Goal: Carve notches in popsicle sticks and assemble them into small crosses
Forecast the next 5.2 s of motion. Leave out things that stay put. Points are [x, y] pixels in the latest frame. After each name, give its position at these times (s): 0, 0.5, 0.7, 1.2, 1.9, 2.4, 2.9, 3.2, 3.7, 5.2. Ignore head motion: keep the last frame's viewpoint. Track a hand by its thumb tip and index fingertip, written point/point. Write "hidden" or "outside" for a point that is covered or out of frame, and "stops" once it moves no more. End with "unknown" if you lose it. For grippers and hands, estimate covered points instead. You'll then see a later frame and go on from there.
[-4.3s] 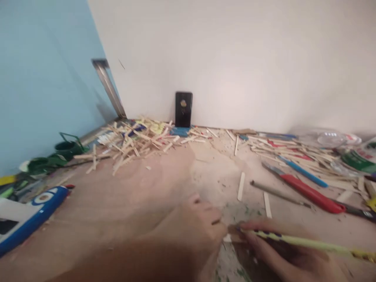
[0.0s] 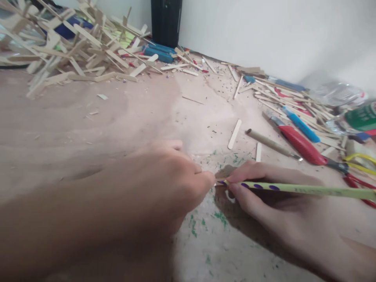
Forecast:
left hand: [188, 188]/[188, 205] [184, 193]/[183, 209] [187, 194]/[186, 208] [185, 188]/[186, 202] [182, 193]/[181, 204] [181, 193]/[179, 205] [187, 191]/[181, 204] [185, 191]/[181, 204] [182, 193]/[180, 205] [178, 197]/[178, 205]
right hand: [226, 186]/[229, 195] [231, 183]/[231, 191] [230, 182]/[230, 193] [233, 178]/[232, 188] [231, 180]/[231, 189] [229, 182]/[228, 187] [230, 181]/[229, 189] [221, 182]/[225, 184] [230, 180]/[230, 188] [234, 177]/[230, 188]

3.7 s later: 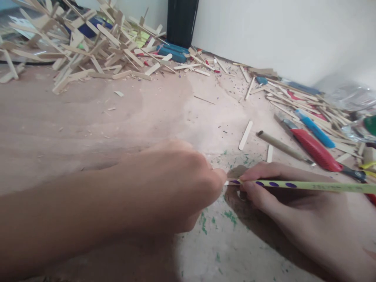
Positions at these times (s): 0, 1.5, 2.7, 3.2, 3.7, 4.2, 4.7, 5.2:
yellow-green pencil with purple spots: [314, 186] [313, 187] [316, 188] [320, 185] [311, 184] [304, 182] [314, 181] [313, 181]
left hand: [192, 191]/[191, 201] [188, 194]/[190, 201] [189, 192]/[193, 201] [195, 189]/[195, 195] [199, 182]/[197, 193] [201, 185]/[198, 193] [202, 184]/[197, 192] [201, 183]/[196, 190]
right hand: [242, 180]/[242, 188] [247, 177]/[243, 188] [246, 177]/[243, 190] [247, 178]/[246, 188] [249, 183]/[248, 190] [257, 189]/[252, 191] [258, 187]/[259, 194] [258, 186]/[258, 194]

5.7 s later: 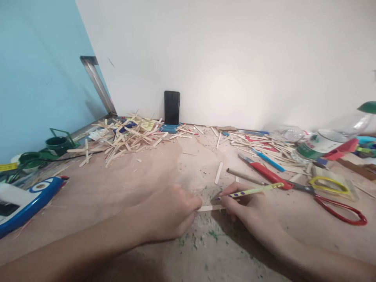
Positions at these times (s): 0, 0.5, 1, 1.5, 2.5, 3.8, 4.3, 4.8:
yellow-green pencil with purple spots: [249, 191] [243, 192] [243, 193] [243, 192] [243, 191] [242, 192] [241, 197] [241, 197]
left hand: [191, 211]/[189, 217] [194, 210]/[189, 216] [196, 208]/[193, 215] [198, 208]/[201, 217] stops
right hand: [220, 196]/[222, 203] [220, 200]/[221, 208] [218, 200]/[218, 209] [219, 200]/[220, 208] [218, 200]/[220, 208] [219, 200]/[219, 208] [213, 202]/[212, 210] [213, 204]/[213, 211]

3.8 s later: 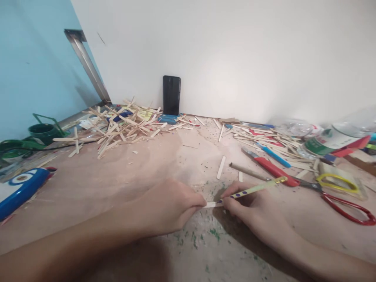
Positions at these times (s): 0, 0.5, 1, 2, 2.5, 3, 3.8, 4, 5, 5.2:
right hand: [224, 198]/[225, 206] [218, 200]/[217, 208] [218, 202]/[217, 209] [221, 201]/[219, 209] [223, 200]/[224, 209] [224, 202]/[227, 210] [224, 201]/[226, 207] [224, 200]/[226, 207] [218, 202]/[217, 210] [218, 203]/[217, 210]

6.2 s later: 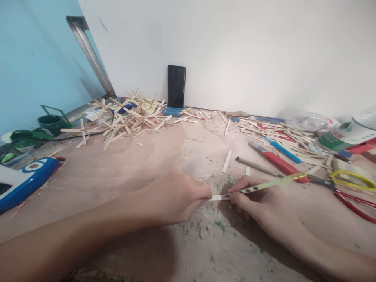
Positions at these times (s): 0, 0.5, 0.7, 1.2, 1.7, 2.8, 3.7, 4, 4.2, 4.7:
yellow-green pencil with purple spots: [264, 186] [258, 191] [258, 191] [260, 189] [258, 191] [297, 169] [274, 223] [282, 225] [300, 199] [256, 176]
wooden popsicle stick: [216, 197] [214, 198] [214, 198] [215, 198] [215, 198] [215, 182] [212, 180] stops
wooden popsicle stick: [248, 172] [248, 172] [248, 172] [248, 172] [248, 172] [248, 172] [247, 212] [246, 209] [233, 196] [213, 188]
left hand: [202, 199]/[202, 206] [204, 199]/[205, 205] [202, 199]/[203, 206] [201, 199]/[203, 206] [202, 199]/[204, 206] [199, 188]/[198, 198] [214, 222]/[225, 224] [208, 215]/[218, 221] [204, 204]/[210, 212] [201, 191]/[199, 198]
right hand: [228, 193]/[231, 201] [223, 194]/[220, 202] [223, 195]/[220, 203] [224, 192]/[223, 200] [226, 193]/[223, 200] [258, 165]/[247, 167] [241, 202]/[239, 210] [248, 198]/[230, 194] [250, 185]/[235, 183] [221, 176]/[222, 184]

